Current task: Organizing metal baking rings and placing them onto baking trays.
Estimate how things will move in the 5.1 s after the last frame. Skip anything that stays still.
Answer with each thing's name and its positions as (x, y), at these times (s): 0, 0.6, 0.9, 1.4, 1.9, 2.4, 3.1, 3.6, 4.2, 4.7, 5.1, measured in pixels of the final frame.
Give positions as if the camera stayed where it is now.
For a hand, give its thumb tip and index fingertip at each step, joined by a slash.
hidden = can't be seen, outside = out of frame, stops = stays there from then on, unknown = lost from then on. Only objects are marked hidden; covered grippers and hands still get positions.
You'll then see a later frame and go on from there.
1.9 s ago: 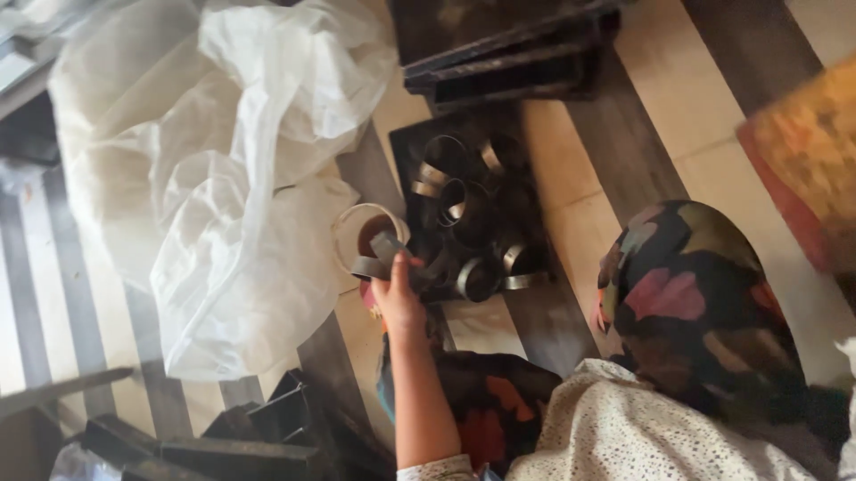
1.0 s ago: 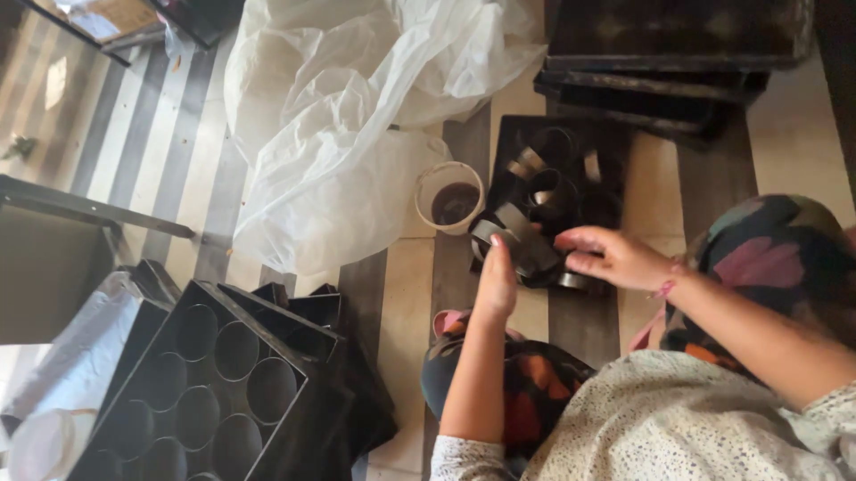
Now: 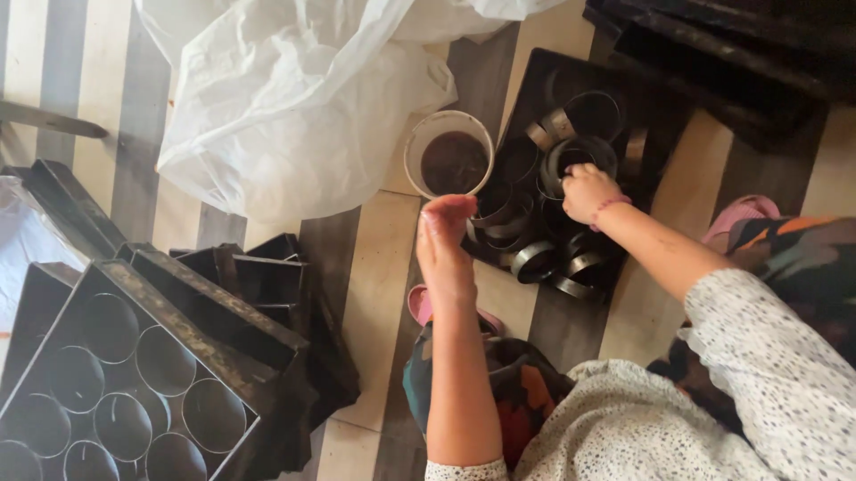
bunch of metal baking rings: (578, 163) (565, 187) (561, 195) (570, 182) (573, 137) (830, 56) (838, 46) (802, 73) (810, 93) (749, 87) (760, 27)
left hand: (430, 211)/(462, 200) (372, 248)/(402, 227) (363, 270)/(390, 245) (344, 272)/(372, 248) (379, 262)/(390, 252) (408, 276)/(401, 271) (408, 322)/(400, 317) (448, 312)/(440, 307) (446, 324)/(436, 319) (437, 327)/(428, 322) (431, 338)/(422, 334)
right hand: (564, 199)/(569, 183) (557, 233)/(555, 202) (552, 232)/(555, 201) (560, 230)/(573, 209) (582, 179)/(582, 149) (789, 108)/(814, 97) (799, 86)/(819, 94) (782, 118)/(798, 119) (794, 129)/(816, 139) (730, 129)/(739, 124) (747, 64)/(738, 52)

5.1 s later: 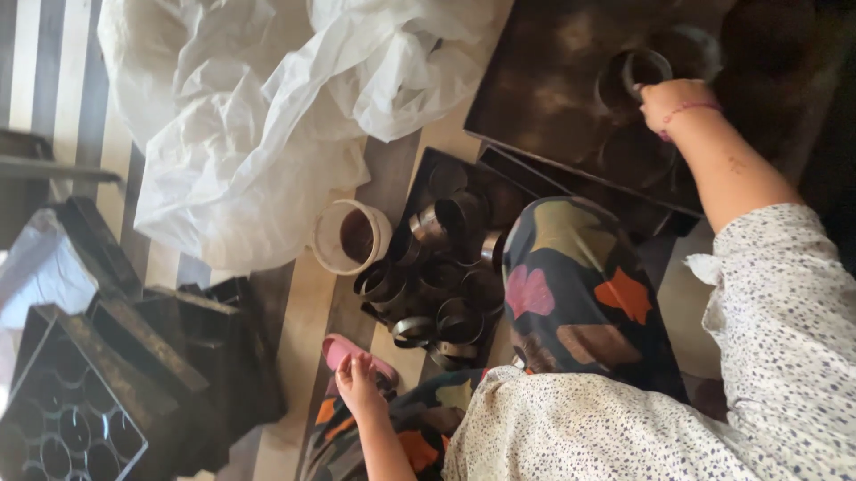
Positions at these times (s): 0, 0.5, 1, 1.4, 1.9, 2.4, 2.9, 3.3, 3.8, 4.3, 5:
bunch of metal baking rings: hidden (434, 234) (434, 234) (434, 234) (465, 277) (484, 249) (476, 302) (470, 253) (580, 135) (608, 100) (618, 53)
left hand: (354, 358)/(349, 353) (334, 372)/(327, 368) (331, 362)/(325, 356) (348, 341)/(341, 330) (335, 353)/(328, 341) (335, 346)/(328, 332) (345, 337)/(338, 326) (341, 345)/(332, 338) (361, 372)/(354, 367) (379, 376)/(374, 370) (383, 389)/(378, 384)

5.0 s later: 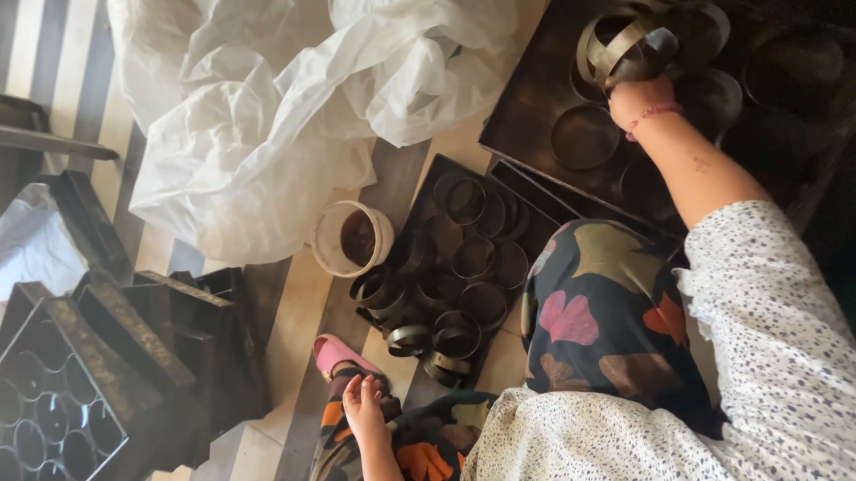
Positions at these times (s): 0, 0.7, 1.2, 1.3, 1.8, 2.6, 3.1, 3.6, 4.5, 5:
bunch of metal baking rings: (622, 51) (588, 103) (605, 102) (611, 103) (609, 91) (598, 87) (591, 97) (575, 78) (617, 72) (593, 46)
right hand: (610, 94)/(614, 106) (570, 139)/(586, 145) (591, 95)/(605, 95) (594, 108)/(608, 80) (604, 79)/(616, 83) (579, 130)/(586, 125) (562, 125)/(574, 123) (545, 121)/(557, 117) (590, 113)/(592, 117) (591, 100)/(579, 88)

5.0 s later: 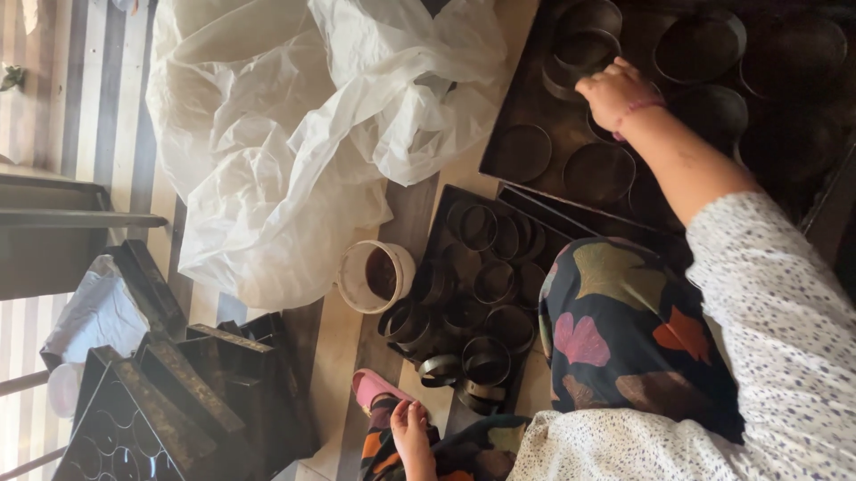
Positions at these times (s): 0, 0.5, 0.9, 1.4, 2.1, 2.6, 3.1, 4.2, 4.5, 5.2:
bunch of metal baking rings: (582, 64) (695, 39) (628, 41) (559, 77) hidden hidden hidden hidden hidden hidden
bunch of metal baking rings: hidden hidden hidden hidden hidden hidden hidden (499, 248) (499, 274) (500, 277)
left hand: (411, 403)/(407, 398) (409, 404)/(405, 399) (403, 404)/(397, 399) (403, 405)/(397, 401) (412, 343)/(404, 337) (380, 294)/(371, 284) (377, 266)/(375, 255) (343, 289)/(338, 278) (350, 295)/(346, 285) (335, 310)/(331, 300)
right hand: (602, 100)/(589, 88) (640, 61)/(650, 63) (622, 61)/(617, 58) (565, 93)/(561, 88) (572, 138)/(556, 131) (517, 270)/(510, 258) (450, 285)/(449, 260) (494, 286)/(499, 263) (490, 308)/(497, 284) (492, 299)/(495, 280)

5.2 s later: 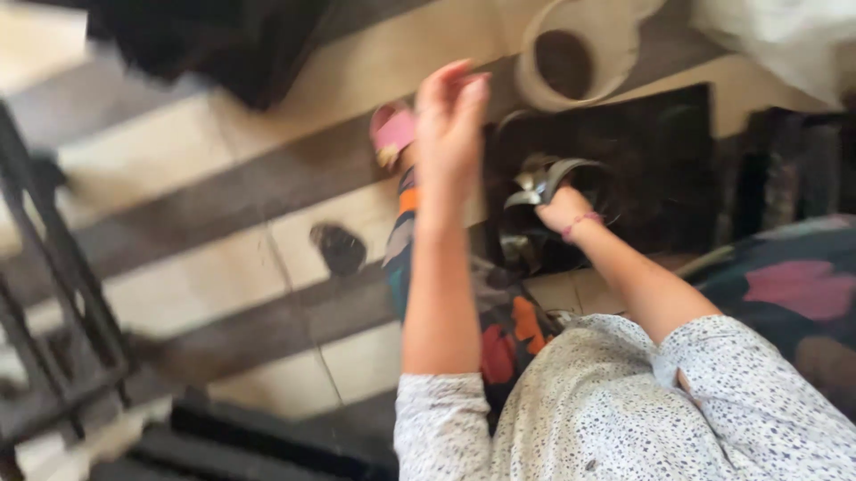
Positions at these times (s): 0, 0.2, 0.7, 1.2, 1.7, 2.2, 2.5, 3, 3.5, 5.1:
bunch of metal baking rings: (559, 187) (542, 172) (685, 123) (703, 115) (590, 177) (530, 203) (515, 196) (492, 199) (480, 218) (519, 131)
small stack of metal baking rings: hidden hidden hidden hidden (654, 182) (627, 180) (629, 133) outside outside hidden
left hand: (473, 86)/(464, 66) (417, 108)/(404, 92) (425, 129)/(418, 116) (558, 182)/(558, 166) (601, 188)/(598, 153) (554, 190)/(555, 181) (541, 195)/(539, 190) (495, 186)/(492, 186) (455, 205)/(459, 214) (490, 138)/(498, 133)
right hand: (535, 204)/(542, 187) (529, 190)/(524, 179) (672, 151)/(681, 141) (705, 148)/(713, 113) (595, 224)/(599, 181) (586, 192)/(584, 187) (623, 134)/(626, 125) outside outside (826, 122)/(831, 101)

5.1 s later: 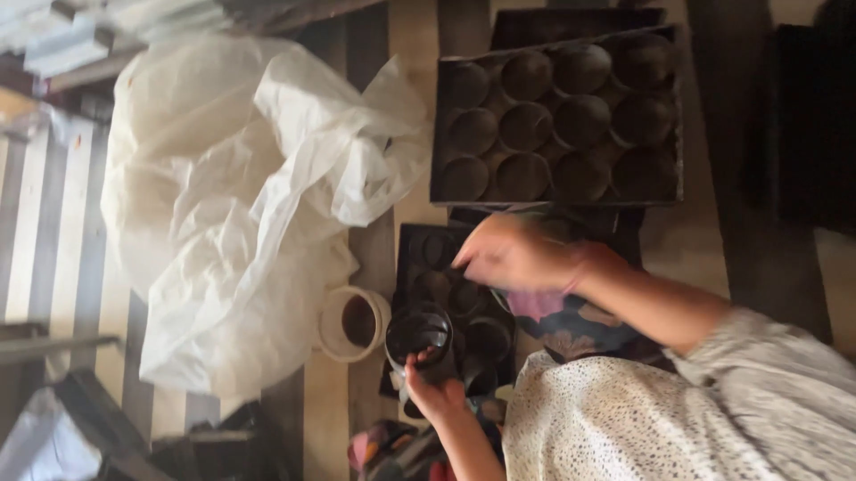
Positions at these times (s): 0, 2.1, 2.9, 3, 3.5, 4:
bunch of metal baking rings: (421, 345) (484, 310) (389, 347) (362, 358) (371, 360) (369, 309)
dark rectangular baking tray: (555, 123) hidden outside stops
left hand: (406, 368)/(411, 358) (484, 288)/(503, 291) (395, 332)/(394, 319) (373, 352)/(366, 336) (382, 357)/(390, 344) (372, 370)/(380, 339)

